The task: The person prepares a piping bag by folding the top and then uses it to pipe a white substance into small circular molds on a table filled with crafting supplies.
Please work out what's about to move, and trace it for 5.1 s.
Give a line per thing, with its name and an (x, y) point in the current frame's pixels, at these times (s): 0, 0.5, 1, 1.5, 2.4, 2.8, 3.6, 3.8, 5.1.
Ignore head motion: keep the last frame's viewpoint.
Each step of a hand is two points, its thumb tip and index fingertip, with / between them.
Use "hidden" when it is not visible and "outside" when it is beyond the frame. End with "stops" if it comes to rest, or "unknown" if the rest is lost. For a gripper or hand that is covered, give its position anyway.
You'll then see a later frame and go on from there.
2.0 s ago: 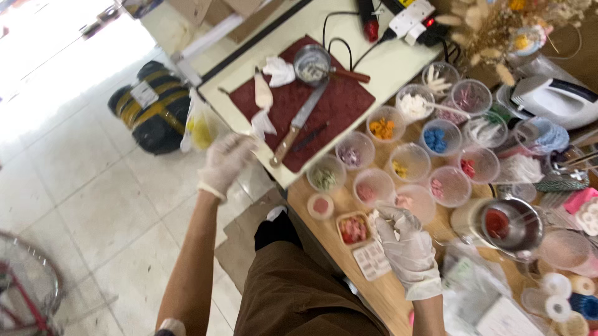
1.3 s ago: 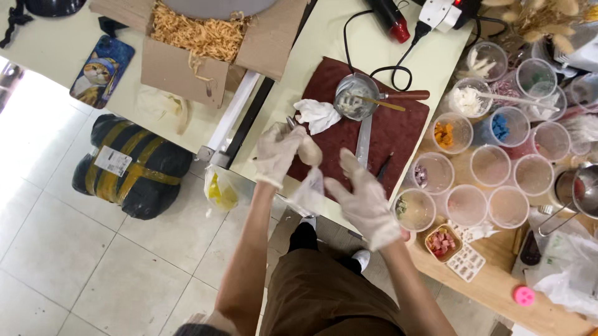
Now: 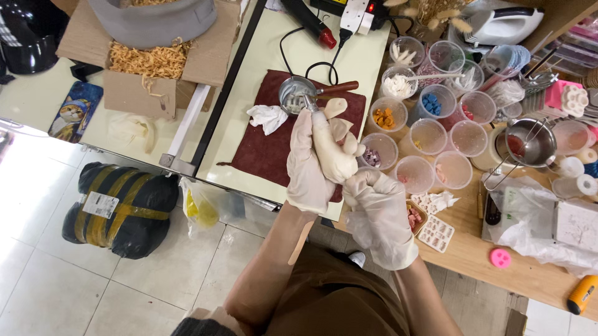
piping bag with white filling: (332, 154) (358, 150) (377, 151) (364, 137) (262, 135) (254, 131) (252, 123) (250, 126) (240, 110)
left hand: (306, 115)/(340, 107) (331, 119)/(359, 110) (363, 111)/(394, 117) (376, 130)/(367, 109) (277, 119)/(280, 135) (269, 115)/(272, 127) (267, 111)/(268, 126) (265, 112)/(264, 129) (247, 89)/(265, 100)
right hand: (351, 178)/(352, 188) (369, 175)/(360, 176) (385, 179)/(383, 182) (377, 166)/(371, 173) (261, 159)/(254, 155) (245, 156)/(238, 158) (238, 147)/(229, 152) (235, 151)/(226, 157) (232, 142)/(225, 145)

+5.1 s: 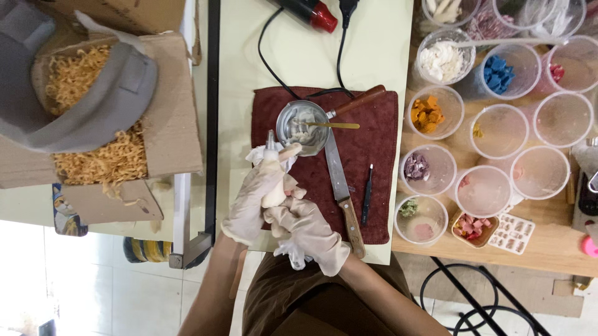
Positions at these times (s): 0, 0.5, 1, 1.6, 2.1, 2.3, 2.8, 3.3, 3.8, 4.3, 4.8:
piping bag with white filling: (274, 187) (269, 213) (214, 217) (225, 208) (274, 207) (278, 205) (284, 205) (292, 203) (301, 198) (301, 196) (305, 195)
black heat gun with red nozzle: (306, 10) (306, 10) outside outside (339, 66) (336, 75) (334, 79) (335, 76) (334, 72) stops
left hand: (272, 162)/(292, 151) (266, 194)/(291, 167) (208, 201)/(233, 181) (232, 191)/(254, 181) (288, 182)/(300, 193) (292, 181)/(304, 193) (301, 181)/(312, 192) (308, 178)/(318, 189) (305, 171)/(314, 172) (302, 164)/(323, 181) (308, 169)/(322, 174)
right hand: (274, 210)/(270, 217) (302, 217)/(308, 222) (223, 17)/outside outside (387, 29)/(317, 35) (383, 42)/(313, 26) (375, 43)/(312, 39) (376, 41)/(311, 39) (376, 31)/(317, 45) (372, 31)/(315, 49) (372, 31)/(315, 56)

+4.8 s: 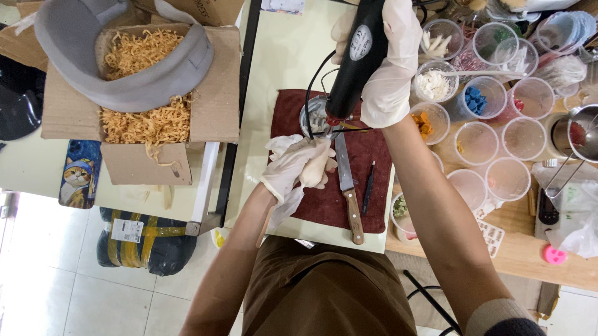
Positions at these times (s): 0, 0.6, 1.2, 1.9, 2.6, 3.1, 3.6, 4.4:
piping bag with white filling: (314, 167) (314, 167) (305, 154) (307, 154) (306, 156) (307, 156) (313, 165) (307, 182)
black heat gun with red nozzle: (358, 52) (359, 50) (357, 50) (357, 50) (356, 51) (359, 53) (359, 53) (343, 42)
left hand: (321, 141)/(331, 152) (324, 141)/(326, 149) (320, 138)/(313, 147) (323, 145)/(313, 151) (325, 142)/(314, 150) (326, 142)/(314, 151) (321, 139)/(327, 149) (308, 153)/(325, 162)
right hand: (403, 3)/(353, 25) (403, 2)/(358, 12) outside/(348, 21) outside/(350, 23) (394, 4)/(348, 22) (397, 4)/(350, 21) (398, 0)/(348, 27) outside

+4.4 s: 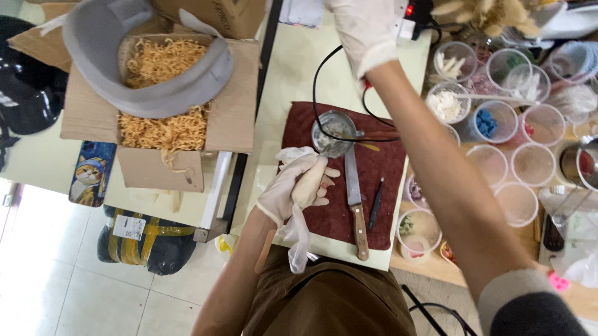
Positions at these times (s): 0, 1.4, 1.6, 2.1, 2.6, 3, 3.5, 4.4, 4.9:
piping bag with white filling: (307, 185) (279, 167) (276, 162) (290, 153) (328, 156) (322, 154) (384, 190) (377, 185) (373, 182)
black heat gun with red nozzle: (360, 51) (305, 35) (305, 35) (305, 35) (305, 35) (305, 35) (305, 35) (305, 35) (286, 25)
small metal saucepan with wooden handle: (334, 133) (334, 133) (334, 133) (334, 133) (334, 133) (334, 133) (300, 118) (326, 159) (326, 159)
left hand: (312, 156)/(327, 167) (273, 140)/(291, 144) (269, 136)/(288, 138) (282, 125)/(309, 133) (315, 123)/(337, 125) (306, 113)/(329, 116) (338, 97)/(335, 98) (309, 118)/(300, 129) (319, 86)/(307, 90)
right hand: outside/(338, 5) (375, 122)/(376, 116) (373, 52)/(381, 55) (389, 35)/(388, 28) (324, 181)/(323, 183) (322, 181)/(311, 173) (395, 212)/(398, 211) (394, 200)/(392, 201) (393, 201)/(394, 198)

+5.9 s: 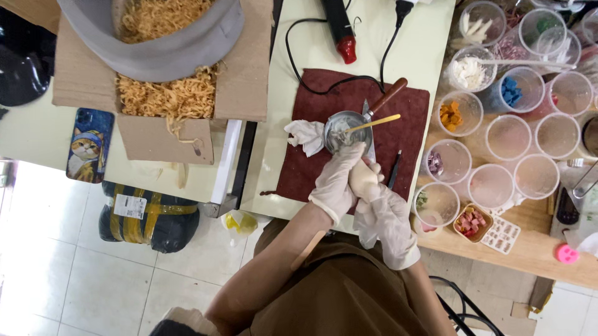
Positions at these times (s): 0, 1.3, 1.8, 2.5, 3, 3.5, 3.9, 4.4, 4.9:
piping bag with white filling: (363, 177) (332, 164) (326, 162) (314, 155) (313, 155) (315, 157) (311, 157) (311, 157) (332, 165)
left hand: (356, 145)/(362, 150) (350, 144)/(345, 146) (340, 140)/(343, 144) (318, 137)/(328, 155) (316, 139)/(326, 143) (322, 135)/(329, 157) (317, 137)/(323, 152) (317, 140)/(323, 150) (324, 135)/(338, 150)
right hand: (373, 189)/(363, 203) (331, 178)/(324, 181) (323, 178)/(315, 180) (302, 170)/(301, 182) (302, 169)/(299, 178) (300, 172)/(298, 174) (299, 172)/(297, 179) (299, 173)/(300, 184) (320, 189)/(325, 179)

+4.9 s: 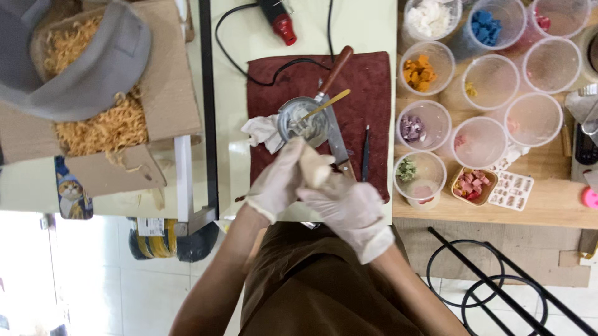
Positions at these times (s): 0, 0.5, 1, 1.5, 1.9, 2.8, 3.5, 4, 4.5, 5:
piping bag with white filling: (313, 166) (334, 172) (339, 173) (340, 176) (358, 184) outside outside outside outside outside
left hand: (296, 136)/(317, 146) (321, 153)/(345, 157) (324, 154)/(347, 163) (327, 155)/(352, 167) (350, 165)/(368, 170) outside outside outside outside outside
right hand: (303, 197)/(308, 183) (330, 188)/(331, 181) (337, 186)/(336, 184) (339, 189)/(336, 188) (362, 218)/(360, 205) outside outside outside outside outside

